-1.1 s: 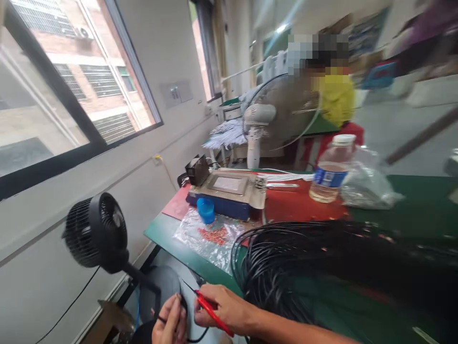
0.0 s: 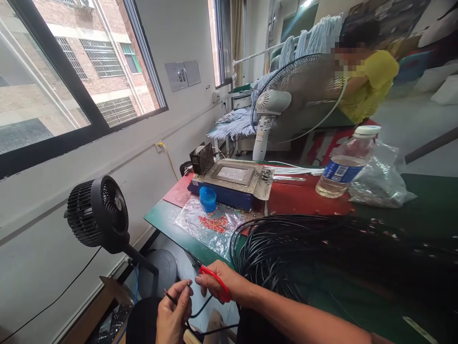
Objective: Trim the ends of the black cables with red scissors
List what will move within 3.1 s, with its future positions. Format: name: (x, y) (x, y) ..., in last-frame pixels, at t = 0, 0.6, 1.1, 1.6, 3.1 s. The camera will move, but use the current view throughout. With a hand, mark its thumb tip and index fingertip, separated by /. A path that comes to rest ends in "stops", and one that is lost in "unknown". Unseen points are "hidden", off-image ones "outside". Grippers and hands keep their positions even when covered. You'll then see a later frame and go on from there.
single black cable: (199, 311) (204, 309) (207, 323) (206, 320) (211, 319)
left hand: (188, 288)/(188, 282) (195, 289)/(198, 291) (198, 294)/(204, 302) (195, 287)/(199, 286) (198, 292)/(203, 295)
right hand: (197, 278)/(204, 297) (198, 287)/(204, 300) (201, 286)/(213, 304) (199, 282)/(210, 303) (200, 283)/(212, 301)

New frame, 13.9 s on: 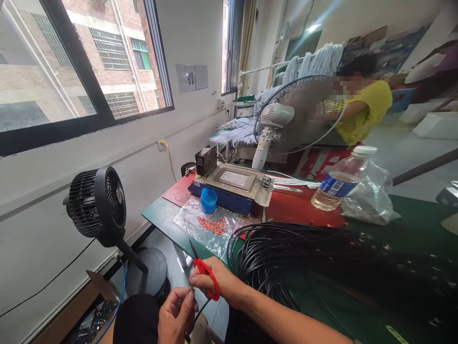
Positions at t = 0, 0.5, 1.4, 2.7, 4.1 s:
red scissors: (202, 269) (200, 274) (202, 269) (196, 291) (202, 271)
single black cable: (200, 311) (200, 317) (198, 311) (187, 316) (199, 309)
left hand: (191, 292)/(192, 297) (190, 292)/(192, 301) (191, 294)/(191, 293) (177, 282)/(177, 278) (187, 290)/(194, 286)
right hand: (191, 281)/(195, 287) (191, 288)/(192, 291) (192, 284)/(194, 288) (190, 294)/(206, 298) (192, 282)/(205, 292)

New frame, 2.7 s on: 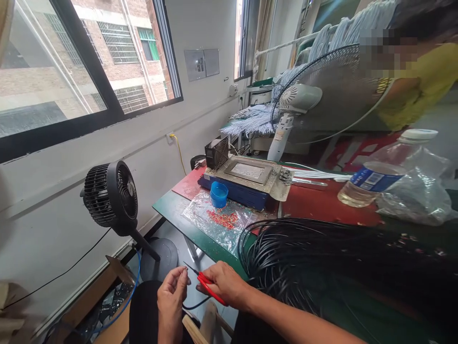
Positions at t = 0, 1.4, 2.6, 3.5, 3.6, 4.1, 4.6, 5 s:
red scissors: (205, 282) (211, 264) (209, 265) (209, 266) (210, 266) (210, 261) (209, 263) (203, 282)
single black cable: (196, 305) (207, 299) (207, 298) (210, 297) (210, 298) (210, 300) (210, 300) (198, 301)
left hand: (186, 272)/(186, 268) (196, 281)/(203, 277) (193, 277)/(198, 275) (199, 282)/(203, 287) (199, 283)/(203, 291) (196, 280)/(199, 276) (194, 279)/(198, 275) (187, 277)/(188, 271)
right hand: (198, 284)/(215, 289) (201, 274)/(213, 284) (198, 273)/(210, 284) (198, 271)/(210, 283) (198, 274)/(212, 283) (199, 268)/(213, 279) (197, 272)/(209, 281) (197, 281)/(207, 287)

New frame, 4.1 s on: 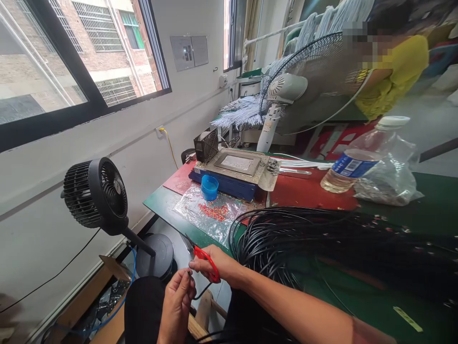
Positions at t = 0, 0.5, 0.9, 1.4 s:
red scissors: (201, 255) (200, 256) (195, 276) (188, 289)
single black cable: (202, 292) (202, 293) (190, 294) (194, 317)
left hand: (188, 274)/(191, 270) (186, 273)/(190, 269) (179, 272)/(180, 266) (182, 272)/(186, 268)
right hand: (190, 263)/(204, 272) (189, 267)/(201, 274) (189, 276)/(199, 280) (188, 297)/(193, 296)

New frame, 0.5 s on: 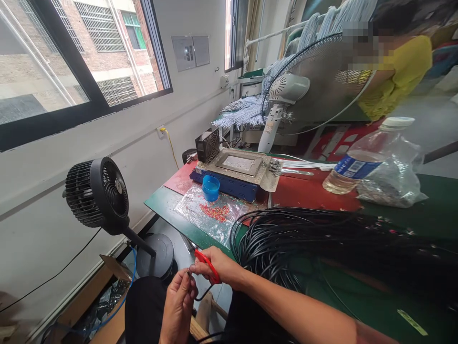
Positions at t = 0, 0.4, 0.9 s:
red scissors: (202, 257) (196, 277) (190, 290)
single black cable: (203, 293) (192, 295) (196, 318)
left hand: (187, 274)/(192, 270) (180, 272)/(181, 266) (183, 272)/(187, 269)
right hand: (190, 267)/(202, 274) (190, 276)/(200, 281) (189, 297)/(195, 297)

